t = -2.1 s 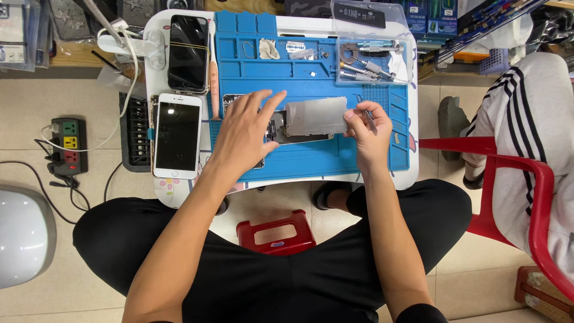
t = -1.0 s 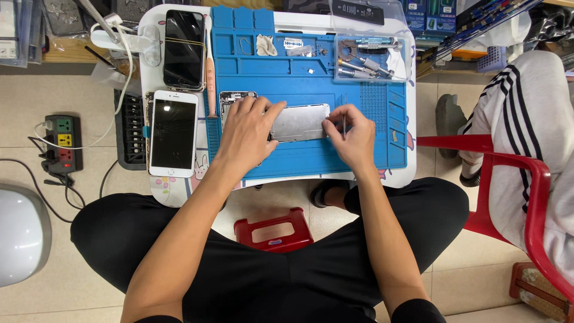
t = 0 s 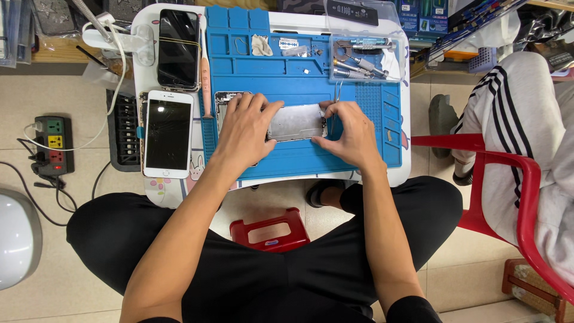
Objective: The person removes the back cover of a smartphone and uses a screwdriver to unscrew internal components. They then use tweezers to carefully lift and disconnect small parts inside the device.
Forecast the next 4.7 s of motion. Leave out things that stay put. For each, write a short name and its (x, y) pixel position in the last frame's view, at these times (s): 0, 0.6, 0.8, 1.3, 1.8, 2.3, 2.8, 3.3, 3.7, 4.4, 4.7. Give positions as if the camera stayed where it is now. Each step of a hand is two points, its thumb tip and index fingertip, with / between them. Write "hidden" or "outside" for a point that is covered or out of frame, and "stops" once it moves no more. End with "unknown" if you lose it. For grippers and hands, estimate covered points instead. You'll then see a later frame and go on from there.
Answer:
phone screen assembly with metal backplate: (292, 123) (293, 123) (293, 123) (294, 123) (294, 125) (291, 128) (292, 133) (280, 50) (240, 21) (235, 23) (247, 32)
opened phone body with exposed internals: (235, 128) (235, 128) (235, 128) (235, 128) (235, 128) (235, 128) (235, 128) (235, 128) (235, 128) (235, 128) (252, 134)
metal tweezers: (337, 100) (337, 100) (337, 100) (359, 105) (341, 111) stops
left hand: (271, 142)/(278, 106) (274, 144)/(281, 109) (273, 143)/(281, 108) (274, 143)/(282, 106) (277, 142)/(279, 109) (274, 143)/(286, 110) (286, 145)/(294, 101) (286, 131)/(288, 110) (281, 133)/(276, 121) (283, 139)/(281, 121) (256, 178)/(265, 110)
right hand: (315, 139)/(327, 119) (316, 139)/(325, 117) (316, 139)/(325, 117) (347, 119)/(349, 115) (305, 141)/(305, 106) (307, 147)/(300, 110) (304, 145)/(302, 113) (293, 75)/(297, 33) (257, 45)/(254, 3) (253, 29)/outside (322, 103)/(321, 95)

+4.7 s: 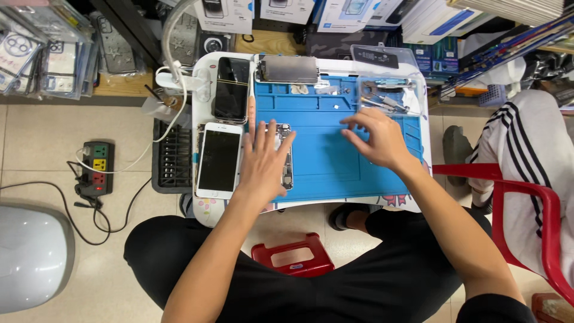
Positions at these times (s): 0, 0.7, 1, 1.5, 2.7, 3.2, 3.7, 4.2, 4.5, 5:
opened phone body with exposed internals: (277, 156) (271, 158) (271, 165) (277, 163) (314, 155) (319, 165) stops
metal tweezers: (368, 138) (379, 140) (375, 141) (390, 137) stops
silver precision screwdriver: (390, 102) (390, 102) (390, 102) (390, 102) (390, 102) (390, 102) (390, 102) (390, 102) (387, 103) (411, 107)
left hand: (281, 196)/(293, 134) (262, 194)/(283, 143) (273, 184)/(290, 137) (282, 165)/(291, 130) (314, 135)/(308, 120) (312, 140)/(313, 129) (312, 142)/(311, 132) (312, 140)/(308, 133) (313, 142)/(311, 131) (324, 165)/(323, 140)
right hand: (345, 130)/(343, 123) (365, 149)/(365, 141) (362, 150)/(362, 142) (348, 145)/(349, 144) (318, 170)/(320, 163) (334, 155)/(330, 157) (333, 155)/(335, 162) (386, 100)/(390, 98) (383, 107)/(386, 104) (398, 106)/(400, 107)

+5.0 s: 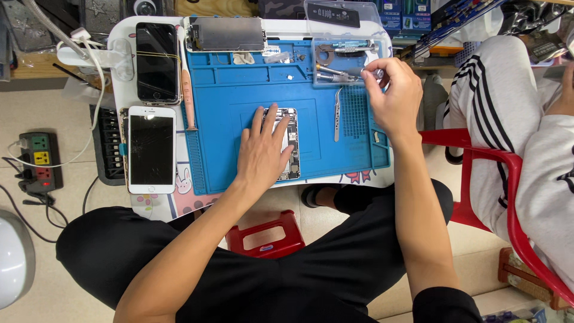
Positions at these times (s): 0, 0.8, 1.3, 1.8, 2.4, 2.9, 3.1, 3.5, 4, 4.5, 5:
silver precision screwdriver: (370, 74) (325, 96) (312, 99) (311, 100) (304, 109) (289, 109) (292, 107) (296, 111) stops
right hand: (366, 72)/(368, 74) (313, 100)/(314, 99) (302, 104)/(302, 103) (301, 105)/(301, 103) (296, 110)/(298, 94) (292, 103)/(290, 103) (296, 103)/(293, 102) (300, 102)/(300, 103) (307, 102)/(299, 96) (302, 98)/(298, 98) (299, 103)/(296, 97)

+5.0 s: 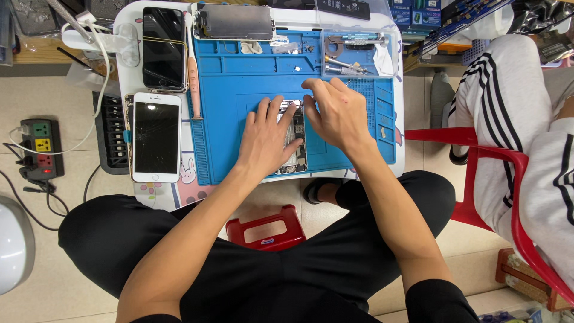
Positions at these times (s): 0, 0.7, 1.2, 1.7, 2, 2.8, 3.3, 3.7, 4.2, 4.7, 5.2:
metal tweezers: (344, 114) (344, 114) (344, 114) (344, 114) (344, 114) (344, 114) (344, 114) (347, 120) (358, 112) (347, 112) (343, 113)
silver precision screwdriver: (308, 100) (313, 99) (323, 94) (340, 93) (346, 91) (361, 61) stops
right hand: (308, 94)/(305, 88) (308, 98)/(309, 83) (315, 94)/(319, 77) (334, 91)/(343, 77) (337, 88)/(345, 77) (368, 63)/(362, 56) (349, 97)/(344, 92) (353, 115)/(339, 108) (346, 103)/(342, 94) (331, 106)/(332, 107) (330, 106)/(329, 109)

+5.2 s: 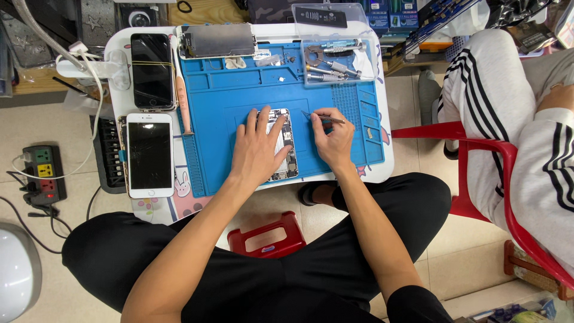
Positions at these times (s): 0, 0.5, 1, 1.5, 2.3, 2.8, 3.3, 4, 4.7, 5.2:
metal tweezers: (326, 118) (330, 115) (337, 105) (338, 106) (342, 108) (327, 120) (327, 120) (327, 120) (327, 120) hidden
silver precision screwdriver: (339, 67) (339, 67) (339, 67) (339, 67) (339, 67) (339, 67) (339, 67) (346, 62) (315, 99) (314, 93)
right hand: (314, 112)/(314, 114) (320, 108)/(318, 111) (327, 100)/(322, 102) (327, 100)/(323, 102) (326, 100)/(326, 101) (334, 120)/(327, 112) (344, 83)/(342, 81) (347, 66)/(351, 62) (309, 107)/(309, 100) (300, 100)/(300, 98)

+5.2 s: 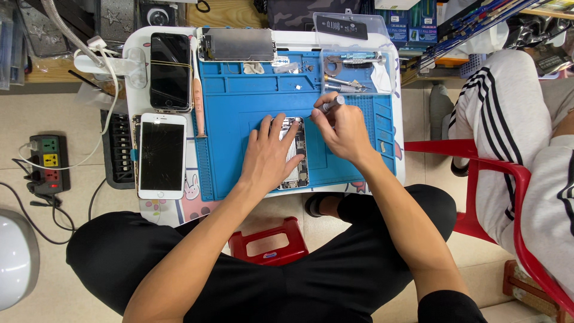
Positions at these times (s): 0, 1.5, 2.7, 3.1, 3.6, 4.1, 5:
silver precision screwdriver: (331, 105) (314, 112) (306, 112) stops
right hand: (316, 111)/(316, 109) (305, 111)/(306, 99) (306, 105)/(307, 105) (307, 104)/(305, 100) (314, 105)/(305, 99) stops

